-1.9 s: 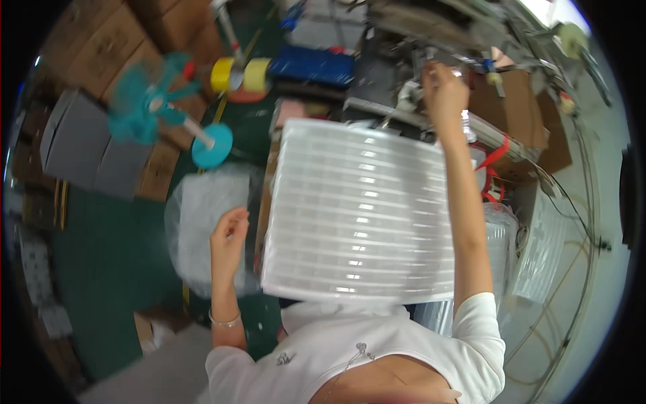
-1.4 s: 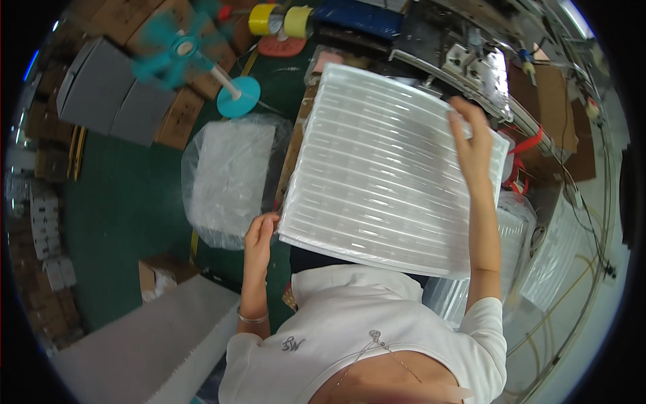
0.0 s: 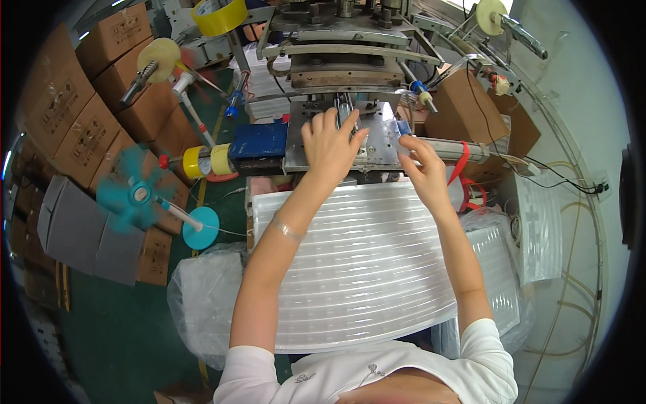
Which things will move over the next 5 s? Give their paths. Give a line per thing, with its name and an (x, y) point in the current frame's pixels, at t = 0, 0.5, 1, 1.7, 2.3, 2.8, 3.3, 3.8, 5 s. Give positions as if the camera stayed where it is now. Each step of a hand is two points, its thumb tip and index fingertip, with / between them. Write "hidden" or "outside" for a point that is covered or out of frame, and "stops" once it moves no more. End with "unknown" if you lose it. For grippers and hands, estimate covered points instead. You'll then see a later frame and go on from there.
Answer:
small clear plastic tube: (343, 109) (262, 181) (224, 232) (275, 223) hidden hidden hidden hidden hidden
small clear plastic tube: (406, 147) (367, 105) (367, 116) (355, 114) (344, 112) (268, 189) hidden hidden hidden
small clear plastic tube: hidden hidden (261, 214) (370, 182) (379, 124) (362, 118) (362, 118) hidden hidden
small clear plastic tube: hidden hidden hidden hidden hidden hidden (291, 194) (383, 186) (344, 114)
left hand: (361, 134)/(353, 115) (268, 179)/(263, 176) (214, 223)/(222, 221) (280, 226)/(281, 215) (353, 131)/(346, 119) (266, 204)/(267, 190) (272, 210)/(269, 196) (281, 209)/(283, 194) (221, 213)/(225, 213)
right hand: (402, 157)/(401, 139) (363, 116)/(364, 108) (276, 220)/(262, 215) (370, 192)/(363, 178) (375, 138)/(380, 123) (360, 135)/(361, 121) (306, 203)/(297, 197) (380, 191)/(378, 181) (391, 144)/(397, 129)

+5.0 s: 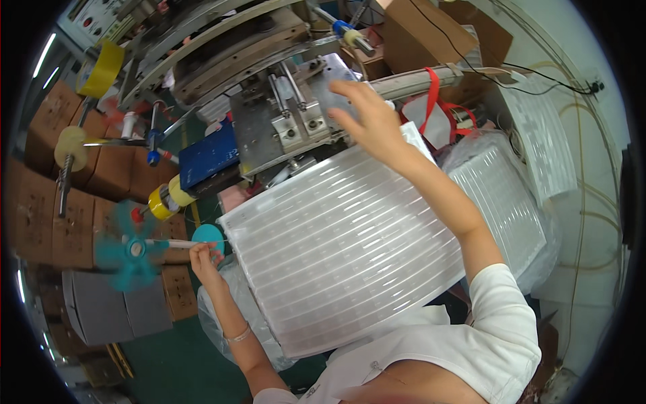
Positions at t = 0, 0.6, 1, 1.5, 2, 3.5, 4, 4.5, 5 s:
white ribbed plastic tray: (338, 242) (366, 243) (353, 250) stops
small clear plastic tube: (286, 89) (286, 89) (286, 89) (286, 89) (284, 124) (282, 187) hidden hidden hidden
small clear plastic tube: hidden hidden hidden (290, 185) (309, 91) hidden (273, 95) (263, 190) (258, 231)
small clear plastic tube: hidden hidden hidden hidden hidden (338, 153) (302, 99) (284, 91) hidden
left hand: (201, 242)/(205, 241) (228, 239)/(230, 235) (228, 242)/(226, 241) (260, 173)/(251, 155) (296, 139)/(283, 124) (287, 197)/(282, 180) (284, 112)/(270, 96) (271, 193)/(259, 181) (259, 230)/(264, 221)
right hand: (338, 108)/(339, 86) (450, 187)/(448, 186) (437, 178)/(436, 169) (303, 195)/(293, 189) (309, 101)/(305, 84) (346, 159)/(334, 143) (304, 110)/(303, 93) (309, 134)/(298, 118) (320, 200)/(311, 194)

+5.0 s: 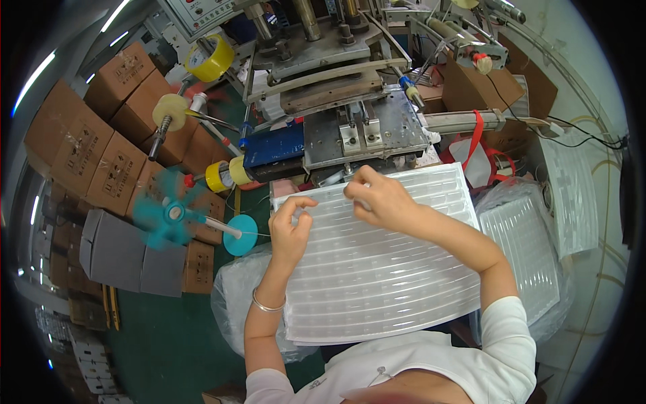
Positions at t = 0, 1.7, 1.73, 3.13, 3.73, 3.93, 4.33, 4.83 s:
small clear plastic tube: (353, 192) (372, 111) (373, 117) (316, 110) (359, 173) (364, 175) hidden hidden
small clear plastic tube: hidden hidden hidden (394, 139) (350, 97) (350, 105) stops
small clear plastic tube: hidden hidden hidden hidden hidden hidden (399, 177) (414, 160)
left hand: (303, 213)/(310, 207) (369, 193)/(367, 182) (367, 192)/(365, 183) (332, 144)/(324, 130) (364, 186)/(366, 169) (366, 190)/(371, 181) (379, 187)/(381, 176) (396, 187)/(397, 180)
right hand: (360, 202)/(354, 195) (368, 112)/(367, 102) (372, 120)/(371, 110) (397, 151)/(393, 135) (351, 109)/(353, 99) (365, 123)/(364, 101) (409, 184)/(399, 179) (413, 165)/(413, 156)

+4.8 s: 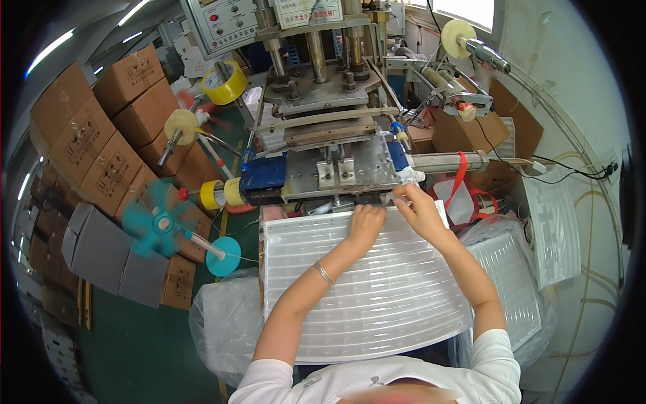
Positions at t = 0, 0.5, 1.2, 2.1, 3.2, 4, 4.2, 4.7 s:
small clear plastic tube: (348, 144) (348, 144) (332, 188) (344, 265) hidden hidden hidden hidden
small clear plastic tube: (400, 198) (415, 186) (349, 139) hidden (341, 156) (382, 207) (395, 199) hidden
small clear plastic tube: hidden hidden hidden (395, 199) (356, 149) hidden hidden hidden
small clear plastic tube: hidden hidden hidden hidden hidden hidden (414, 206) (436, 190)
left hand: (381, 223)/(383, 216) (341, 210)/(339, 199) (340, 196)/(334, 185) (332, 256)/(336, 251) (347, 168)/(341, 155) (380, 223)/(382, 215) (392, 219)/(394, 209) (391, 221)/(390, 212)
right hand: (399, 202)/(399, 194) (412, 192)/(411, 180) (349, 149)/(352, 138) (400, 213)/(394, 205) (358, 156)/(359, 142) (416, 209)/(404, 204) (418, 216)/(413, 212) (432, 196)/(433, 186)

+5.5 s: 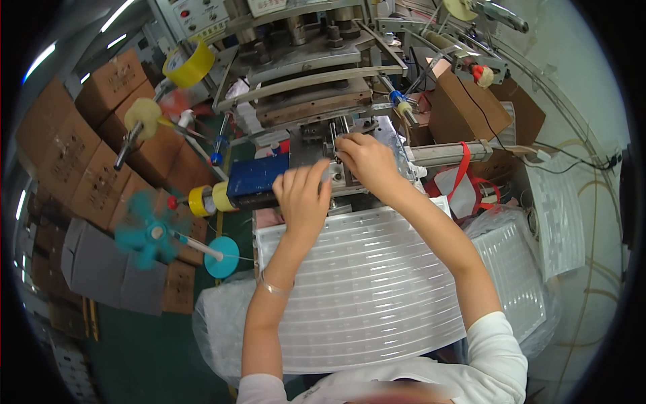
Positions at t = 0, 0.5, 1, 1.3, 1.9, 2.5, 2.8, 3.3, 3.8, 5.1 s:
small clear plastic tube: (331, 170) (318, 228) (325, 257) (315, 251) hidden hidden hidden hidden hidden hidden
small clear plastic tube: (340, 141) (341, 134) (333, 135) (328, 135) (318, 136) (369, 216) (414, 204) hidden hidden hidden
small clear plastic tube: hidden hidden (425, 202) (442, 189) (386, 159) (344, 136) (342, 134) hidden hidden (257, 203)
small clear plastic tube: hidden hidden hidden hidden hidden hidden hidden hidden (316, 236) (336, 138)
left hand: (332, 178)/(327, 164) (325, 233)/(319, 220) (333, 259)/(330, 250) (323, 254)/(322, 249) (333, 152)/(323, 138) (374, 227)/(374, 209) (413, 219)/(415, 207) (433, 204)/(434, 198) (318, 264)/(319, 254) (269, 202)/(261, 195)
right hand: (344, 151)/(344, 139) (397, 184)/(393, 173) (431, 207)/(421, 203) (438, 196)/(436, 189) (379, 172)/(378, 154) (347, 147)/(347, 133) (452, 173)/(450, 161) (485, 207)/(482, 199) (336, 231)/(323, 224) (345, 136)/(344, 128)

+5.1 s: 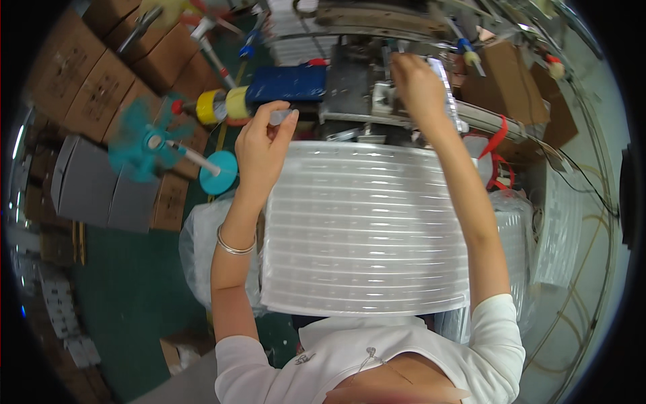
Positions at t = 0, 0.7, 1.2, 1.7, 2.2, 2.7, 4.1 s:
small clear plastic tube: (281, 116) (226, 237) (265, 395) hidden hidden hidden hidden
small clear plastic tube: (398, 63) (375, 80) (364, 69) (355, 61) (279, 114) (283, 159) hidden
small clear plastic tube: hidden (277, 177) (330, 161) (427, 107) (392, 58) (395, 60) hidden
left hand: (296, 116)/(288, 108) (236, 234)/(243, 225) outside (372, 93)/(362, 75) (295, 119)/(293, 102) (288, 174)/(288, 161) (313, 171)/(308, 157)
right hand: (394, 68)/(395, 59) (288, 187)/(276, 183) (328, 168)/(322, 157) (421, 116)/(417, 98) (391, 67)/(392, 57) (395, 71)/(398, 61) (373, 134)/(375, 123)

